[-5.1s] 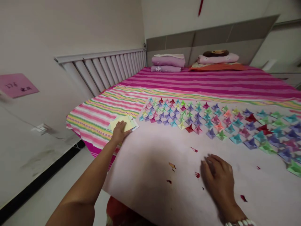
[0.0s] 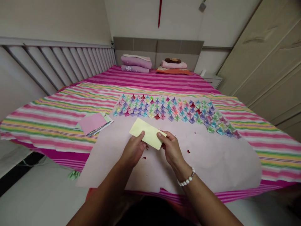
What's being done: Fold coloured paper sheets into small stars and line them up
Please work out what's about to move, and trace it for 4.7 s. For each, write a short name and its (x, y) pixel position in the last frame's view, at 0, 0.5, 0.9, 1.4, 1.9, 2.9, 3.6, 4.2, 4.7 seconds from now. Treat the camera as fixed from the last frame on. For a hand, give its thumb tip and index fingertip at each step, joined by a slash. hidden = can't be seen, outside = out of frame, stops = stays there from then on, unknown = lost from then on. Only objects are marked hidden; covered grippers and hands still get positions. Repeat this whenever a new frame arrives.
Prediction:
pale yellow paper sheet: (148, 133) (142, 131) (143, 134) (144, 134) (150, 135) (155, 144) (158, 149) (153, 146) (154, 150)
left hand: (146, 130)/(147, 124) (146, 132)/(146, 123) (147, 135)/(148, 124) (151, 139)/(153, 133) (154, 141)/(152, 136) (153, 144)/(151, 140) (156, 145)/(153, 150) (149, 141)/(150, 147) (153, 144)/(158, 150)
right hand: (157, 134)/(157, 136) (163, 142)/(161, 131) (157, 146)/(152, 142) (154, 141)/(157, 141) (155, 140)/(157, 140) (158, 134)/(159, 138) (162, 132)/(160, 141) (156, 143)/(156, 146) (158, 141)/(157, 143)

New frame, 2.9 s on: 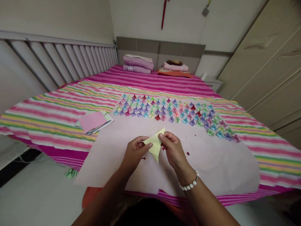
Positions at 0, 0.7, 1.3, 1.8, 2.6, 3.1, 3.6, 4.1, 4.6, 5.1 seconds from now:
pale yellow paper sheet: (155, 144) (158, 149) (153, 146) (155, 150) (154, 149) (155, 146) (152, 146) (154, 148) (152, 139) (153, 143)
left hand: (153, 144)/(151, 140) (156, 145)/(153, 150) (150, 141)/(150, 147) (154, 144)/(158, 150) (151, 144)/(153, 150) (150, 142)/(151, 146) (154, 147)/(154, 143) stops
right hand: (159, 134)/(160, 138) (163, 132)/(161, 141) (157, 143)/(156, 146) (159, 141)/(158, 143) (158, 143)/(156, 140) (153, 146)/(152, 142) (155, 145)/(150, 143) (159, 144)/(156, 143) (161, 141)/(158, 138) (156, 145)/(157, 145)

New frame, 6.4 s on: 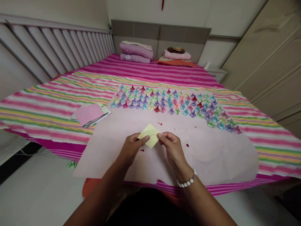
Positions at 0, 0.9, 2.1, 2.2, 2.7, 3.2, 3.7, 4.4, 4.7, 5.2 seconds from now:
left hand: (150, 137)/(150, 138) (150, 141)/(149, 134) (150, 143)/(148, 142) (151, 143)/(149, 141) (149, 143)/(150, 140) (149, 145)/(151, 139) (147, 145)/(150, 144) (150, 143)/(149, 142) (149, 142)/(149, 137) (146, 137)/(140, 125)
right hand: (157, 135)/(158, 139) (153, 141)/(154, 141) (153, 143)/(154, 141) (153, 143)/(153, 141) (151, 143)/(153, 144) (150, 146)/(152, 147) (152, 146)/(153, 146) (151, 145)/(150, 144) (155, 143)/(153, 145) (153, 141)/(152, 142)

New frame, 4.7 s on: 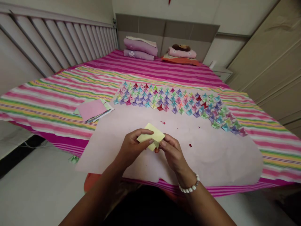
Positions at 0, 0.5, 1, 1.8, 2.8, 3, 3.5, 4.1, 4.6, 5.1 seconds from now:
left hand: (153, 140)/(153, 134) (150, 135)/(144, 123) (154, 137)/(147, 124) (154, 136)/(149, 126) (153, 140)/(152, 132) (153, 141)/(152, 132) (152, 139)/(152, 137) (155, 142)/(154, 142) (151, 131)/(149, 133) (158, 136)/(155, 132)
right hand: (159, 142)/(157, 143) (157, 139)/(156, 140) (157, 138)/(156, 139) (155, 138)/(157, 139) (158, 137)/(160, 139) (157, 138)/(159, 140) (156, 139)/(158, 139) (156, 141)/(158, 142) (159, 132)/(159, 133) (163, 130)/(161, 130)

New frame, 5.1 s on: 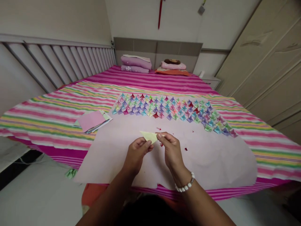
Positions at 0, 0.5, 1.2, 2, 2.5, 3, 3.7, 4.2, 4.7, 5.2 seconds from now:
pale yellow paper sheet: (150, 137) (153, 144) (156, 144) (151, 139) (148, 139) (148, 139) (147, 140) (152, 140) (152, 141) (153, 143)
left hand: (152, 141)/(151, 138) (150, 143)/(151, 143) (151, 142)/(151, 140) (152, 142)/(152, 140) (151, 142)/(151, 136) (152, 143)/(151, 135) (152, 144)/(153, 136) (155, 143)/(154, 136) (152, 145)/(153, 136) (153, 149)/(152, 136)
right hand: (157, 135)/(156, 135) (157, 139)/(155, 145) (154, 143)/(154, 142) (155, 141)/(152, 140) (155, 143)/(149, 139) (153, 144)/(148, 143) (155, 146)/(149, 141) (156, 141)/(152, 138) (152, 140)/(150, 142) (155, 142)/(155, 141)

